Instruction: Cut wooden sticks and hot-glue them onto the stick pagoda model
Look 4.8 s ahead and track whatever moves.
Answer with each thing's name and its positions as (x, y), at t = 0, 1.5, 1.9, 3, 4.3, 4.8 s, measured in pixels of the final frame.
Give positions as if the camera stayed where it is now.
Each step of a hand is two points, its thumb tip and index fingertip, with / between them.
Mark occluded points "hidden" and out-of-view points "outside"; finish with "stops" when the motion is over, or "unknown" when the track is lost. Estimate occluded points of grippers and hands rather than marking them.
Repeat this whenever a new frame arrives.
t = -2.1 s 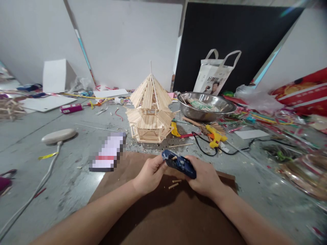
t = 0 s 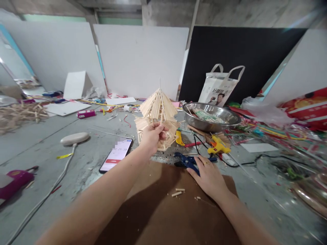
yellow hot glue gun: (219, 145) (219, 145) (216, 143) (225, 129) (183, 112) (182, 112)
thin wooden stick: (162, 119) (159, 113) (159, 113) (160, 113) (169, 122) (169, 121)
left hand: (164, 124)/(162, 126) (161, 116)/(161, 121) (161, 115)/(161, 121) (160, 116)/(162, 120) (171, 126)/(171, 133) (170, 125)/(171, 133)
right hand: (190, 167)/(195, 157) (195, 163)/(196, 156) (216, 144)/(220, 157) (224, 131)/(223, 133) (180, 121)/(186, 130) (179, 119)/(181, 124)

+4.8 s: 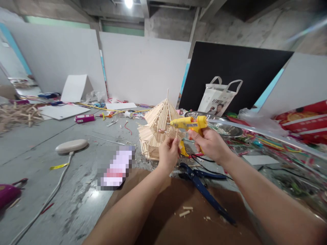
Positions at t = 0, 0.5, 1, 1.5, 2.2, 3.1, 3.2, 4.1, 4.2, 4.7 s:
yellow hot glue gun: (193, 125) (193, 125) (194, 125) (195, 122) stops
thin wooden stick: (177, 133) (177, 133) (177, 133) (177, 131) (174, 128) (167, 124) stops
left hand: (179, 138)/(178, 145) (178, 137)/(178, 144) (178, 137)/(178, 144) (178, 137)/(178, 143) (176, 136)/(176, 143) (168, 128)/(168, 134) (168, 128)/(169, 133) (168, 127)/(168, 134) (168, 127)/(168, 134) (169, 129)/(167, 135)
right hand: (190, 133)/(191, 138) (190, 132)/(191, 139) (190, 131)/(191, 138) (190, 125)/(192, 131) (190, 121)/(191, 126) (194, 122)/(193, 126) (193, 123)/(192, 126) (192, 122)/(189, 123) stops

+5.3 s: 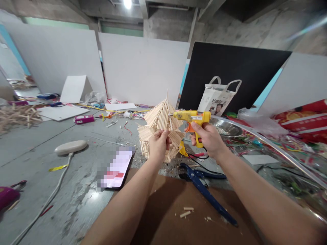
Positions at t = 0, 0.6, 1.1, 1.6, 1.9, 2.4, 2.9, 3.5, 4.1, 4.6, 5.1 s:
blue cutting pliers: (202, 185) (202, 185) (202, 185) (202, 185) (202, 185) (199, 183) (218, 163) (213, 172) (215, 180) (207, 179) (203, 184)
yellow hot glue gun: (196, 120) (195, 120) (200, 122) (238, 151) (232, 159) (231, 163) stops
thin wooden stick: (167, 124) (166, 124) (167, 125) (191, 132) (188, 154) (178, 166) (176, 165) (183, 169) (197, 188) (186, 174) (185, 179)
left hand: (168, 129)/(168, 135) (167, 129)/(170, 133) (168, 131)/(171, 135) (190, 141)/(191, 147) (185, 162)/(185, 167) (173, 175)/(174, 177) (169, 173)/(171, 175) (177, 179)/(179, 181) (186, 195)/(186, 198) (176, 182)/(177, 184) (176, 185)/(179, 186)
right hand: (192, 122)/(188, 122) (191, 122)/(189, 125) (196, 124)/(194, 127) (234, 150)/(231, 156) (230, 155)/(232, 163) (203, 198)/(208, 195) (218, 178)/(216, 170) (215, 190)/(201, 173) (215, 192)/(199, 176) (212, 192)/(206, 172) (210, 199)/(202, 176)

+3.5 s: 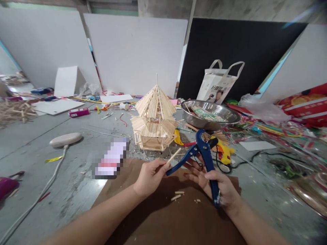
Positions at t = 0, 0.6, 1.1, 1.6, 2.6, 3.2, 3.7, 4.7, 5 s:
blue cutting pliers: (204, 158) (205, 165) (199, 165) (195, 170) (195, 171) (193, 170) (194, 161) (190, 166) (190, 166)
thin wooden stick: (174, 156) (187, 173) (176, 161) (175, 166) (175, 166) (174, 165) (174, 161) (158, 114) (158, 111)
left hand: (168, 165)/(170, 168) (175, 180)/(176, 183) (166, 168)/(168, 170) (167, 171)/(170, 172) (167, 171)/(170, 171) (168, 170)/(169, 172) (166, 166)/(166, 171) (160, 118)/(160, 124) (160, 116)/(160, 123)
right hand: (205, 175)/(192, 159) (204, 177)/(189, 162) (202, 177)/(198, 158) (201, 183)/(194, 163) (203, 184)/(194, 169) (199, 182)/(193, 172) (199, 174)/(197, 169) (189, 173)/(196, 159) (190, 173)/(196, 159)

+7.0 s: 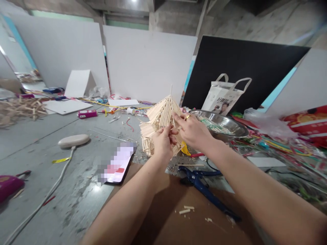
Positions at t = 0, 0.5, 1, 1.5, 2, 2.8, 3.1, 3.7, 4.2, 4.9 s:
left hand: (171, 124)/(173, 127) (171, 123)/(172, 127) (172, 124)/(171, 129) (172, 124)/(171, 130) (171, 126)/(170, 129) (163, 124)/(166, 127) (161, 121)/(163, 125) (163, 121)/(165, 125) (170, 123)/(169, 127) (170, 125)/(168, 128)
right hand: (179, 126)/(173, 113) (175, 125)/(172, 112) (174, 126)/(172, 112) (174, 127)/(172, 112) (174, 126)/(171, 112) (174, 123)/(171, 113) (172, 125)/(171, 113) (171, 125)/(171, 114) (200, 135)/(197, 126) (226, 165)/(226, 165)

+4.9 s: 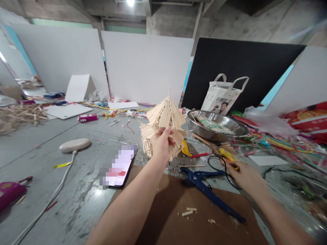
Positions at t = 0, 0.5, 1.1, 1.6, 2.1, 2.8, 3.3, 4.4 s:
yellow hot glue gun: (228, 157) (233, 162) (251, 143) (213, 128) (197, 127) (197, 126) (197, 122) (206, 122)
right hand: (227, 164)/(228, 165) (231, 164)/(239, 170) (249, 145)/(244, 148) (204, 139)/(202, 140) (188, 137)/(195, 142) (189, 136)/(193, 140) (188, 129)/(191, 136) (198, 128)/(197, 130)

